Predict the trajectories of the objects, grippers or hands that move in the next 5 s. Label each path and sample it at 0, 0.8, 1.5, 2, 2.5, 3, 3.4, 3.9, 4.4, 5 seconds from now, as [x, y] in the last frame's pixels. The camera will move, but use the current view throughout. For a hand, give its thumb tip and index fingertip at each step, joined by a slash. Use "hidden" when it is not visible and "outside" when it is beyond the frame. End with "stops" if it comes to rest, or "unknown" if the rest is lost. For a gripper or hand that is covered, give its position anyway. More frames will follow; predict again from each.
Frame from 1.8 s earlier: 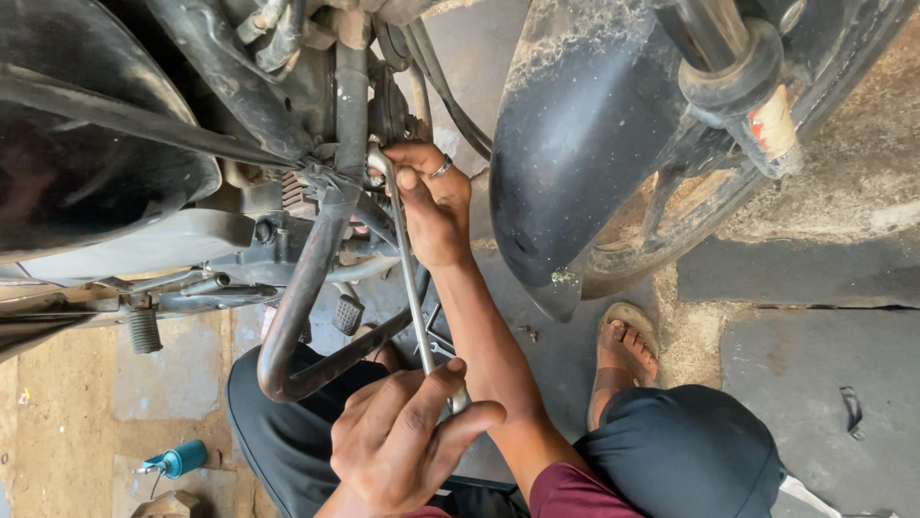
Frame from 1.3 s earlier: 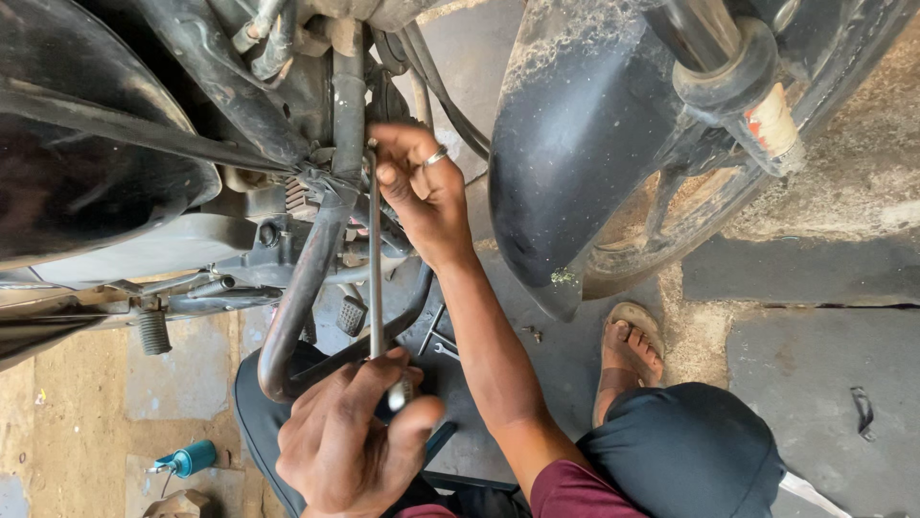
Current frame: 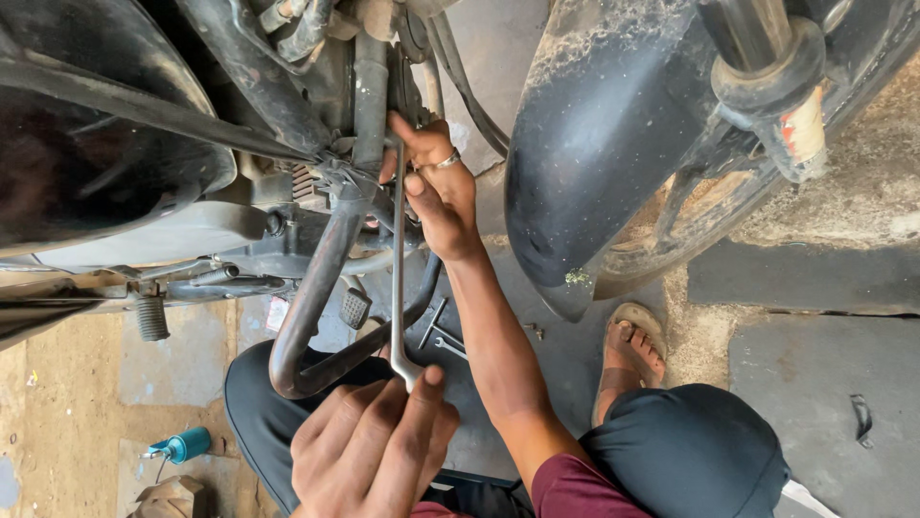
silver ring spanner: [398, 259] [414, 217] [389, 259] [420, 212] [399, 266] [419, 229] [413, 267] [413, 249] [416, 258] [416, 265]
left hand: [423, 362]/[431, 358] [442, 278]/[439, 261] [410, 379]/[423, 350] [461, 270]/[459, 259] [422, 372]/[430, 356] [455, 279]/[453, 263] [446, 370]/[443, 352] [452, 332]/[442, 319] [454, 327]/[447, 303] [465, 316]/[460, 296]
right hand: [415, 185]/[395, 129] [395, 158]/[397, 112] [385, 170]/[386, 121] [402, 159]/[388, 111] [398, 152]/[383, 107] [381, 155]/[378, 113] [392, 156]/[386, 131] [384, 147]/[386, 140] [386, 160]/[395, 149] [393, 156]/[394, 145]

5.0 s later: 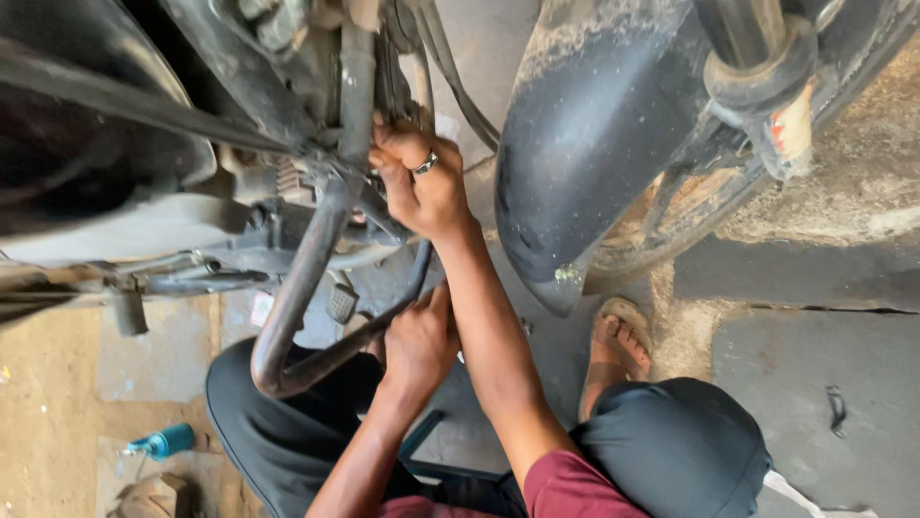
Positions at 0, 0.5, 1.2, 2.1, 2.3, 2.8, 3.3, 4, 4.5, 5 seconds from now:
silver ring spanner: [404, 261] [404, 268] [428, 243] [464, 228] [457, 245] [418, 217] [436, 266] [445, 271] [418, 264] [432, 239]
left hand: [454, 313]/[449, 292] [452, 350]/[400, 310] [454, 309]/[452, 273] [484, 328]/[475, 291] [488, 346]/[479, 316] [456, 257]/[460, 240] [462, 358]/[422, 308] [470, 342]/[458, 335] [448, 315]/[432, 307] [448, 251]/[431, 231]
right hand: [380, 150]/[382, 138] [385, 136]/[383, 135] [413, 138]/[417, 138] [472, 108]/[468, 116] [446, 104]/[435, 108] [422, 142]/[427, 146] [407, 137]/[404, 146] [413, 154]/[415, 162] [407, 130]/[399, 127] [414, 138]/[414, 122]

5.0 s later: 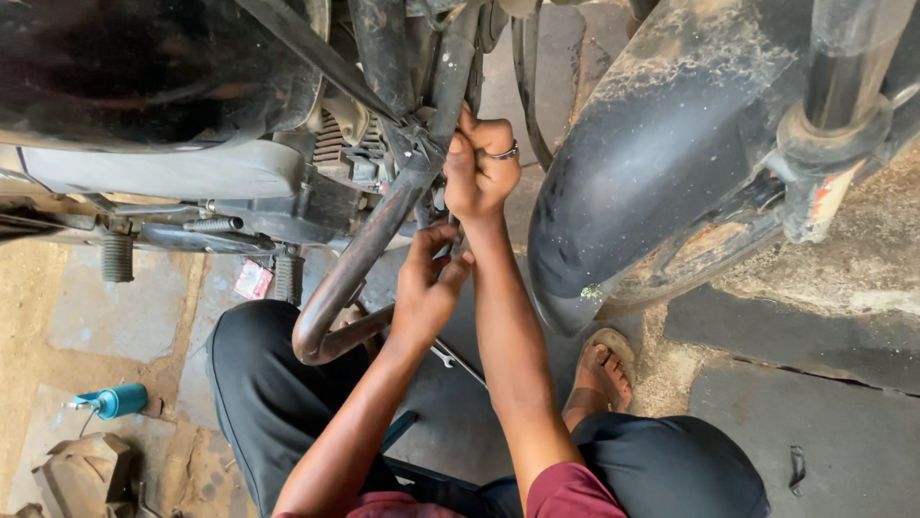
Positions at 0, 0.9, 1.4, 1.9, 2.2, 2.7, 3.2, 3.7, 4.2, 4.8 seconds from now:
silver ring spanner: [457, 237] [443, 215] [439, 234] [449, 306] [466, 298] [458, 301] [425, 245] [419, 217] [425, 220] [433, 221]
left hand: [469, 253]/[454, 230] [458, 247]/[449, 238] [430, 334]/[418, 310] [450, 375]/[457, 347] [461, 362]/[469, 338] [456, 368]/[461, 349] [486, 226]/[435, 186] [473, 193]/[449, 170] [457, 198]/[436, 181] [460, 203]/[408, 178]
right hand: [463, 135]/[465, 119] [465, 136]/[461, 127] [468, 111]/[463, 140] [460, 119]/[438, 140] [456, 134]/[446, 126] [449, 120]/[446, 118] [461, 112]/[462, 114] [453, 122]/[454, 112] [456, 128]/[459, 114] [462, 142]/[468, 98]

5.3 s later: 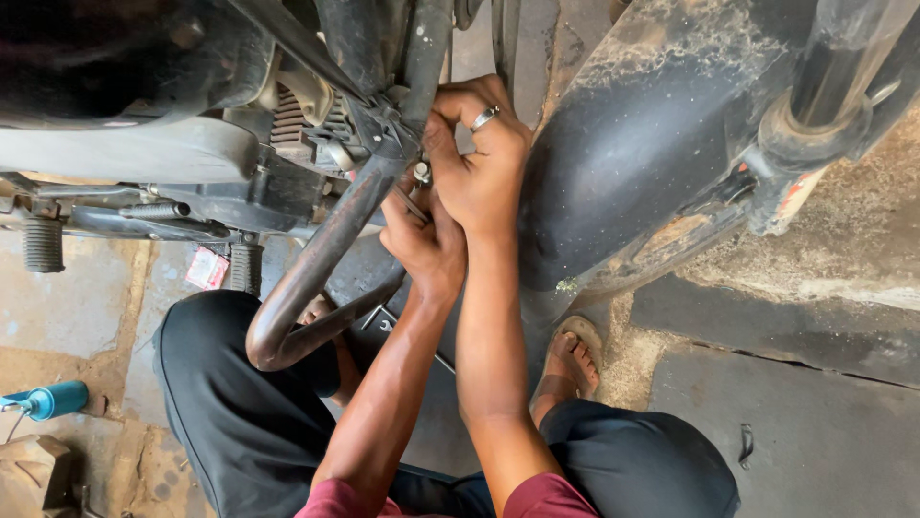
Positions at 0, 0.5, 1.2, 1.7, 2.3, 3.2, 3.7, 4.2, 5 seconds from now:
silver ring spanner: [408, 203] [417, 237] [454, 304] [471, 336] [469, 336] [410, 168] [403, 159] [401, 144] hidden
small grey metal bracket: hidden [442, 206] [482, 292] [496, 321] [513, 331] [532, 337] stops
left hand: [436, 183]/[400, 159] [443, 233]/[428, 225] [461, 320]/[453, 321] [486, 340]/[484, 344] [479, 343]/[480, 343] [408, 236]/[409, 191] [437, 247]/[412, 197] [420, 165]/[408, 172] [438, 156]/[421, 134]
right hand: [428, 112]/[434, 105] [426, 215]/[442, 193] [462, 311]/[460, 304] [479, 330]/[503, 317] [492, 345]/[535, 320] [418, 66]/[430, 35] [404, 34]/[393, 57] [406, 38]/[400, 23] [399, 78]/[395, 48]

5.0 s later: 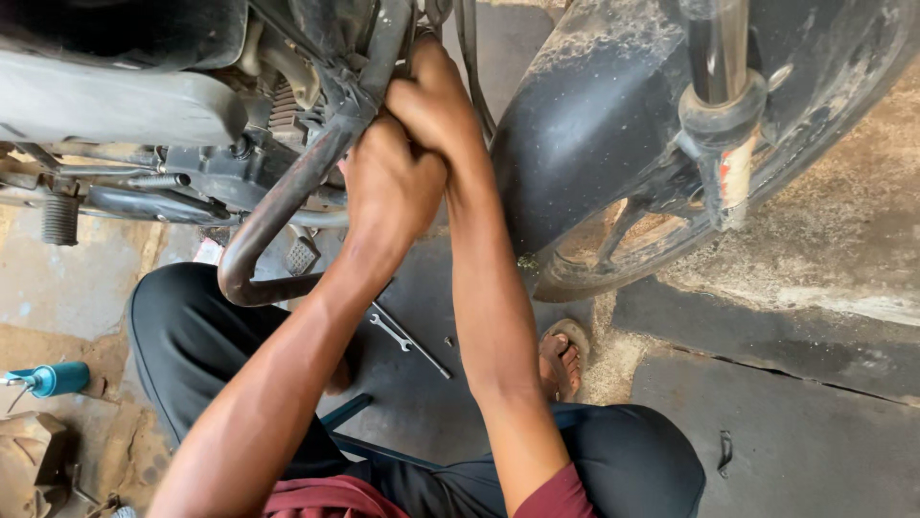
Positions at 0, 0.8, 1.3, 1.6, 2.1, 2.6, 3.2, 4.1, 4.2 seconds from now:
silver ring spanner: hidden [412, 62] [439, 64] [424, 134] [405, 129] [405, 136] [406, 146] [424, 49] [426, 39]
left hand: [423, 148]/[409, 129] [457, 142]/[445, 118] [467, 155]/[464, 126] [428, 218]/[408, 190] [439, 223]/[416, 177] [479, 199]/[477, 171] [434, 239]/[430, 206] [460, 175]/[467, 166] [458, 197]/[463, 183]
right hand: [394, 81]/[393, 55] [410, 82]/[418, 44] [436, 88]/[452, 51] [436, 58]/[451, 13] [419, 32]/[408, 6] [431, 49]/outside [422, 27]/outside [430, 55]/[433, 21] [428, 55]/[440, 21]

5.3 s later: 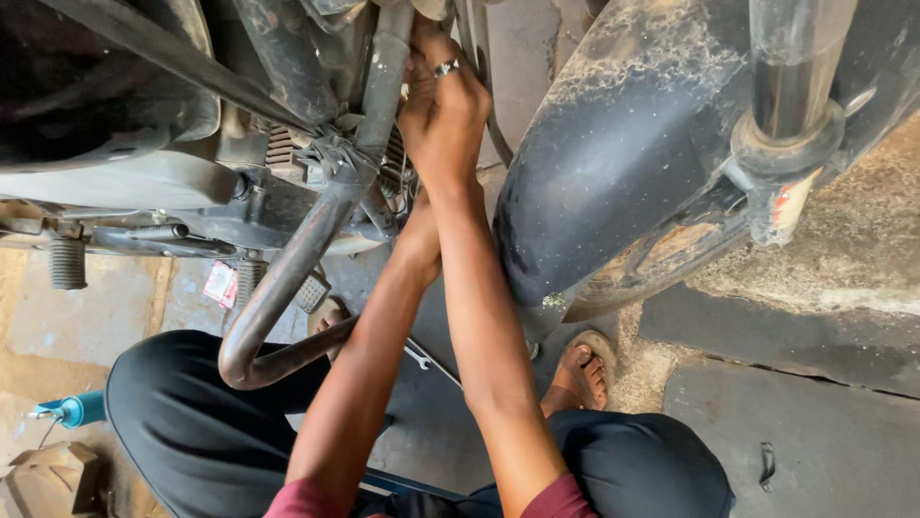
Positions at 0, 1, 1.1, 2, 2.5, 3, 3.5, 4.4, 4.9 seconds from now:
silver ring spanner: hidden [431, 159] [420, 161] [431, 149] [419, 177] [426, 54] [406, 197] [431, 189] [420, 171]
left hand: [462, 194]/[460, 178] [473, 278]/[453, 230] [461, 276]/[446, 231] [437, 278]/[446, 226] [439, 279]/[440, 271] [463, 220]/[464, 197] [429, 293]/[426, 266] [438, 248]/[446, 230] [442, 298]/[437, 267]
right hand: [431, 53]/[418, 25] [436, 39]/[414, 39] [429, 33]/[406, 42] [426, 59]/[432, 28] [419, 48]/[399, 34] [435, 74]/[443, 33] [430, 62]/[425, 16] [426, 65]/[433, 33] [423, 39]/[395, 42]

